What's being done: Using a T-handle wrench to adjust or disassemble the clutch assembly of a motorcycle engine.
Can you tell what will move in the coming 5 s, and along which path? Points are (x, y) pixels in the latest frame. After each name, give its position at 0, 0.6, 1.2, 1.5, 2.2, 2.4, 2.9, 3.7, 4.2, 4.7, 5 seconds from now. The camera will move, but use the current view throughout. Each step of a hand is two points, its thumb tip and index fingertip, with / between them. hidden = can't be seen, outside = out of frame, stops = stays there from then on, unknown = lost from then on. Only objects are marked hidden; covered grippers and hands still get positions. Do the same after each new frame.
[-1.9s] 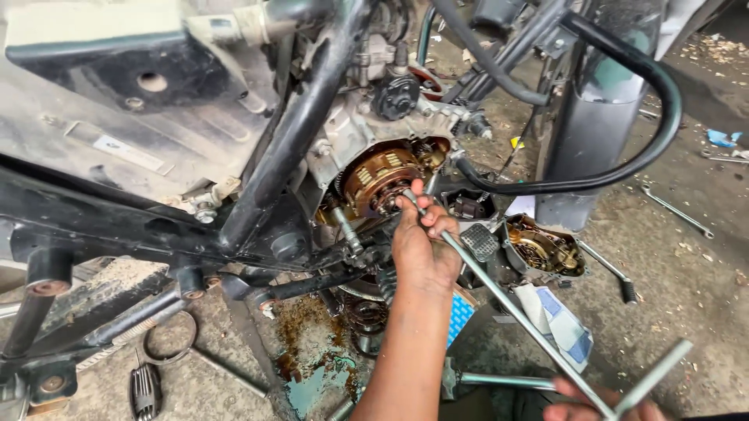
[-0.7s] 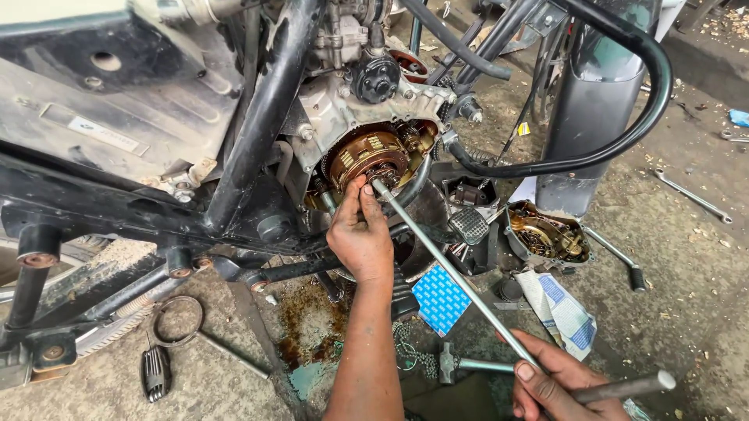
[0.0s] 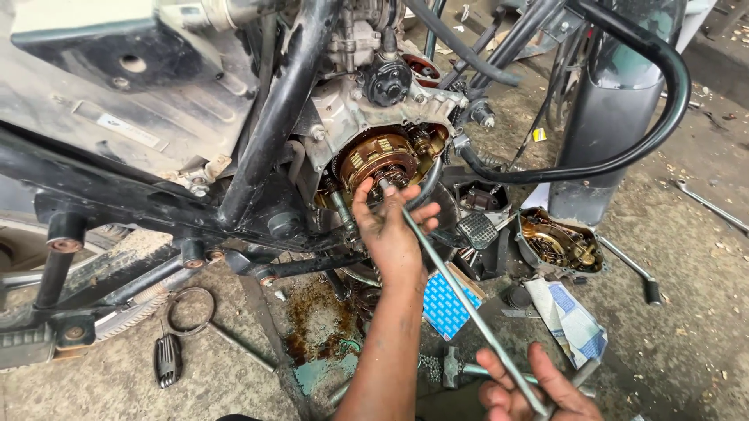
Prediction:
steel T-handle socket wrench: (467, 304) (464, 301) (467, 276) (475, 277) (466, 303) (465, 307) (456, 306) (450, 299) (452, 296) (454, 302) (448, 303)
left hand: (385, 189)/(371, 178) (394, 198)/(372, 192) (375, 198)/(365, 196) (375, 205)/(369, 198) (370, 204)/(376, 199) (374, 201)/(390, 208) (369, 200)/(388, 204) (361, 204)/(376, 206) (361, 203)/(376, 203) (360, 200)/(379, 206) (363, 207)/(369, 203)
right hand: (535, 353)/(478, 357) (532, 353)/(476, 362) (529, 364)/(516, 326) (561, 363)/(523, 347) (518, 378)/(514, 352) (508, 389)/(510, 355) (491, 388)/(494, 344) outside/(543, 386) outside/(541, 382) (534, 396)/(526, 394) (521, 405)/(506, 404)

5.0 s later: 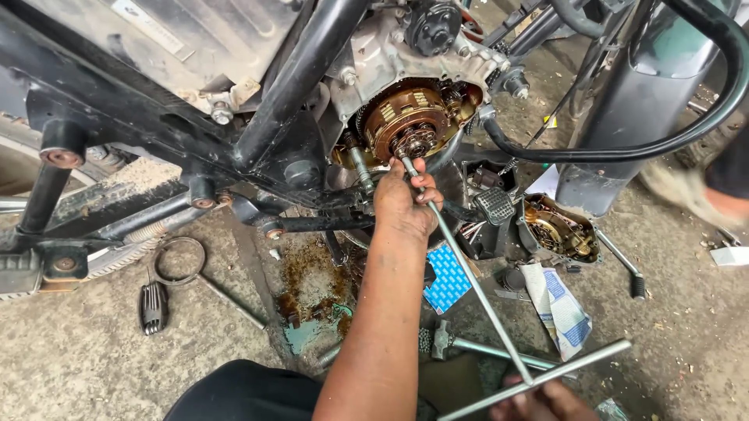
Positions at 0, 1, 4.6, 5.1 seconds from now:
left hand: (395, 165)/(402, 161) (398, 165)/(428, 168) (349, 161)/(370, 155) (300, 137)/(327, 142)
right hand: (524, 377)/(509, 375) (519, 361)/(498, 361) unknown

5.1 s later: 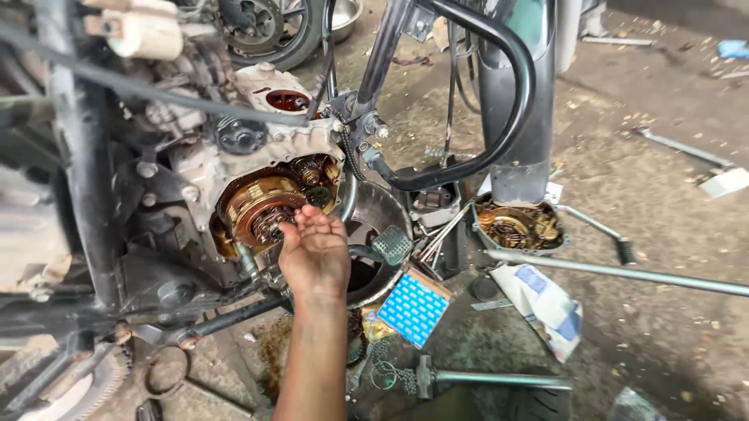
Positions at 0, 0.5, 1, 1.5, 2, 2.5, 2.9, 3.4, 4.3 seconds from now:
steel T-handle socket wrench: hidden (461, 288) (418, 312) (418, 308) (430, 310) (431, 311) (433, 306) (428, 303) (428, 301)
left hand: (277, 223)/(299, 222) (320, 227)/(337, 208) (328, 222)/(344, 207) (331, 222)/(345, 207) (330, 222)/(341, 208) (332, 222)/(344, 210) (331, 224)/(345, 210) (327, 220)/(341, 207) (323, 221)/(335, 210)

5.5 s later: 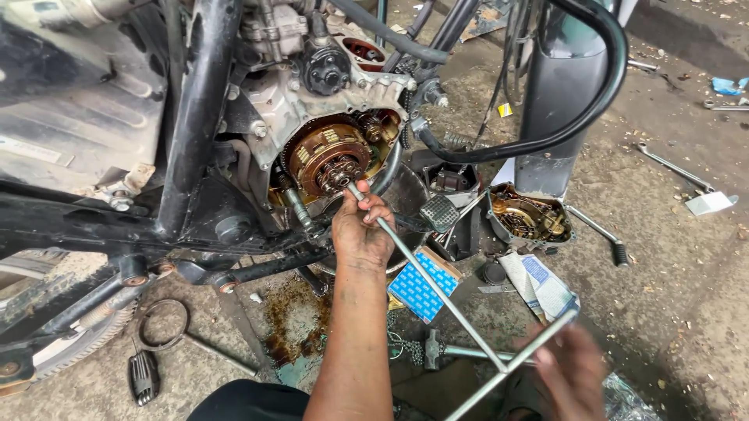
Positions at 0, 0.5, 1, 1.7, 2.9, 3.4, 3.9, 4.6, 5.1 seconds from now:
steel T-handle socket wrench: (428, 280) (434, 271) (431, 264) (434, 265) (435, 268) (406, 273) (407, 269) (423, 277) (417, 273)
left hand: (342, 190)/(355, 185) (345, 188)/(361, 183) (342, 183)/(359, 180) (345, 181)/(358, 179) (345, 183)/(359, 181) (323, 190)/(332, 184) (324, 185)/(334, 178) (373, 230)/(389, 210) (369, 232)/(399, 219)
right hand: (531, 374)/(522, 343) (534, 374)/(537, 347) (556, 414)/(558, 385) (521, 368)/(526, 329) (507, 370)/(507, 336) (483, 359)/(447, 328) (468, 363)/(434, 313) (464, 343)/(457, 303) (460, 334)/(451, 298)

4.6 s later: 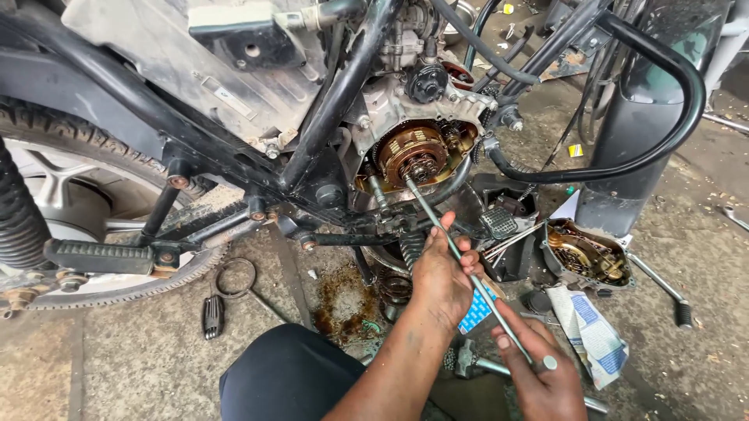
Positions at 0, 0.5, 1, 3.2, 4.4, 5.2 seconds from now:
steel T-handle socket wrench: (474, 278) (469, 275) (466, 281) (454, 293) (460, 292) (490, 289)
left hand: (436, 229)/(453, 216) (432, 230)/(460, 225) (435, 233)/(456, 246) (412, 217)/(431, 222) (423, 219)/(438, 223) (445, 223)/(472, 218)
right hand: (503, 342)/(502, 307) (499, 339)/(496, 305) (546, 401)/(540, 373) unknown

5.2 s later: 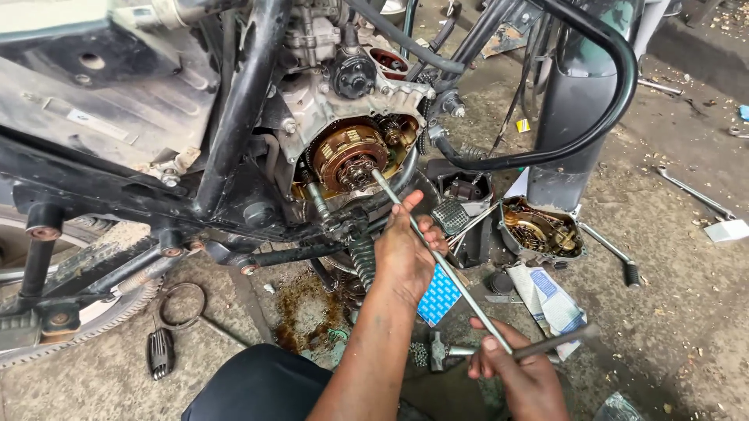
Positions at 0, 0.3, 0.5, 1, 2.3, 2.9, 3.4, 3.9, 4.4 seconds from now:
steel T-handle socket wrench: (447, 268) (447, 256) (446, 260) (446, 254) (457, 256) (445, 257) (443, 252) (432, 269) (419, 264)
left hand: (394, 205)/(421, 196) (405, 211)/(437, 214) (402, 212)/(430, 224) (403, 208)/(428, 217) (407, 208)/(431, 214) (401, 201)/(422, 205) (399, 205)/(417, 207) (373, 205)/(389, 196) (357, 205)/(369, 188)
right hand: (493, 341)/(472, 327) (507, 326)/(485, 324) (564, 338)/(567, 342) (523, 353)/(533, 335) (539, 357)/(532, 326) (524, 353)/(525, 326) (532, 308)/(484, 319) (472, 337)/(466, 305) (464, 332)/(461, 298)

